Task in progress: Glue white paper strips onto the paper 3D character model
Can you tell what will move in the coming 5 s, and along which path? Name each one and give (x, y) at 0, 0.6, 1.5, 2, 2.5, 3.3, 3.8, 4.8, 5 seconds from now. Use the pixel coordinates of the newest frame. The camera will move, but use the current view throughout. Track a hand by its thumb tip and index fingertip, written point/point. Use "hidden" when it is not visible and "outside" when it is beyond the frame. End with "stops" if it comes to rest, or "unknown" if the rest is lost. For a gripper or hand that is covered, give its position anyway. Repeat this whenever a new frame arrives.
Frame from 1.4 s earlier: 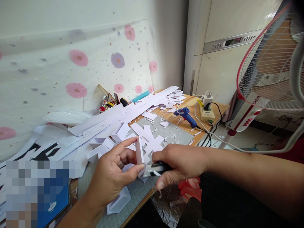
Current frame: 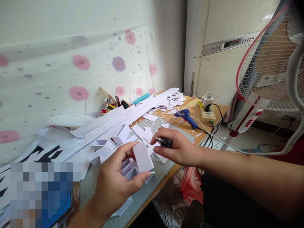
small white paper strip: (143, 157) (143, 165) (150, 171) (141, 154) (138, 151) (132, 150) (135, 149) (131, 142) (130, 140)
black utility knife: (164, 142) (158, 154) (156, 132) (159, 136) (162, 140) stops
blue hot glue gun: (185, 115) (185, 115) (185, 115) (185, 115) (185, 115) (185, 115) (185, 113) (170, 128) (172, 127)
left hand: (147, 168)/(137, 145) (151, 181)/(139, 151) (157, 195)/(146, 158) (145, 165)/(133, 146) (141, 158)/(129, 139) (133, 149)/(128, 141) (128, 145)/(125, 147) (125, 141)/(121, 141) (125, 142)/(121, 141)
right hand: (153, 151)/(153, 148) (155, 154)/(151, 152) (155, 135)/(155, 134) (159, 134)/(160, 127) (167, 181)/(163, 190) (194, 112)/(189, 114) (184, 120)/(188, 120) (167, 146)/(170, 144) (167, 143)/(173, 142)

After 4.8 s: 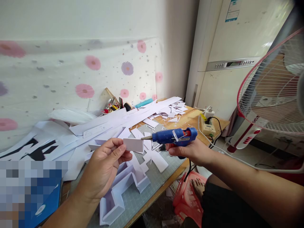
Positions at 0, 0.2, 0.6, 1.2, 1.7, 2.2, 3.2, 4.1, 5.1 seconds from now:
small white paper strip: (133, 145) (132, 143) (133, 144) (131, 143) (130, 141) (142, 164) (140, 165) (135, 159) (136, 158)
blue hot glue gun: (176, 136) (178, 135) (177, 135) (177, 137) (177, 141) (175, 141) (174, 144) (176, 145) (177, 145)
left hand: (128, 144)/(123, 143) (128, 145)/(123, 144) (130, 146)/(125, 145) (129, 145)/(123, 144) (127, 144)/(122, 144) (137, 154)/(136, 154) (136, 153)/(135, 154) (132, 149)/(130, 148) (132, 148)/(130, 147)
right hand: (168, 154)/(171, 152) (169, 151)/(174, 151) (169, 151)/(176, 150) (171, 153)/(175, 150) (173, 156)/(177, 152) (173, 158)/(173, 153) (173, 161)/(176, 155) (175, 165)/(180, 158) (176, 163)/(175, 157)

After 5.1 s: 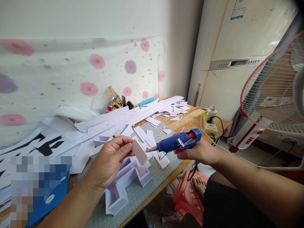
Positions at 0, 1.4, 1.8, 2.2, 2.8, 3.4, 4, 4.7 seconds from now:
small white paper strip: (140, 153) (140, 153) (143, 159) (142, 156) (140, 149) (149, 156) (146, 157) (148, 154)
blue hot glue gun: (180, 141) (181, 140) (179, 136) (194, 113) (190, 120) stops
left hand: (136, 144)/(134, 143) (137, 145)/(136, 144) (141, 148)/(139, 148) (139, 148)/(138, 148) (135, 145)/(133, 140) (143, 152)/(145, 151) (140, 151)/(144, 152) (136, 148)/(136, 150)
right hand: (179, 158)/(178, 153) (178, 156)/(179, 153) (175, 153)/(175, 148) (187, 123)/(190, 122) (186, 120)/(190, 119) (154, 144)/(152, 146) (146, 154)/(140, 147) (150, 151)/(150, 150)

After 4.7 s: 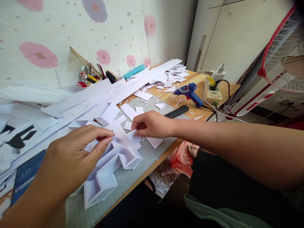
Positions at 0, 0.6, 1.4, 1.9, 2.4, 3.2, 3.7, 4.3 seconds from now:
small white paper strip: (134, 137) (135, 146) stops
blue hot glue gun: (189, 91) (189, 91) (189, 91) (189, 91) (189, 91) (189, 91) (184, 89) (157, 138)
left hand: (109, 136)/(112, 137) (126, 163)/(133, 161) (124, 166)/(135, 158) (121, 165)/(135, 159) (121, 165)/(134, 159) (116, 143)/(132, 143) (116, 143)/(132, 143) (120, 142)/(134, 143)
right hand: (136, 134)/(135, 133) (136, 142)/(133, 144) (137, 141)/(135, 145) (136, 142)/(135, 146) (136, 143)/(135, 146) (206, 102)/(204, 105) (186, 98)/(188, 98) (163, 148)/(166, 144)

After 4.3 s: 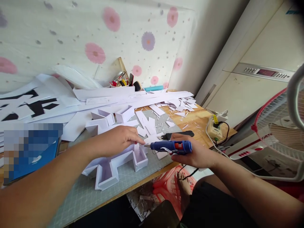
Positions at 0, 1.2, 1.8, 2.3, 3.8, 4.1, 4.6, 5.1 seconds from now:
blue hot glue gun: (173, 147) (169, 148) (171, 147) (172, 147) (205, 115) (194, 118) (196, 121) (196, 121)
left hand: (137, 140)/(146, 146) (138, 141)/(146, 146) (138, 142)/(143, 148) (136, 142)/(142, 149) (137, 138)/(140, 148) stops
right hand: (173, 158)/(176, 155) (172, 158)/(177, 155) (173, 159)/(174, 155) (173, 160)/(174, 156) (197, 122)/(199, 122) (188, 124)/(193, 124) (175, 131)/(173, 129) (148, 143)/(144, 143)

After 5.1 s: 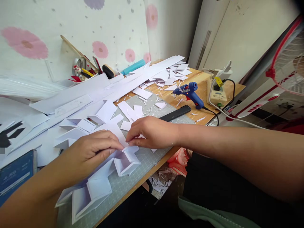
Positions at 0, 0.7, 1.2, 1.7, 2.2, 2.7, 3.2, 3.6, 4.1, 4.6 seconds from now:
small white paper strip: (132, 150) (132, 151) (131, 152) (130, 151) (131, 150) (131, 151) (130, 152) (127, 153) stops
left hand: (114, 149)/(123, 152) (110, 154)/(124, 157) (110, 153)/(124, 157) (111, 151)/(124, 156) (110, 148)/(124, 153) (109, 148)/(123, 153) (113, 149)/(126, 154) outside/(23, 187) outside outside/(3, 196)
right hand: (130, 144)/(126, 145) (126, 150)/(126, 156) (125, 150)/(127, 155) (127, 149)/(127, 153) (128, 147)/(126, 149) (128, 147)/(126, 149) (129, 149)/(128, 154) (130, 138)/(128, 135) (130, 138)/(131, 133) (136, 134)/(135, 131)

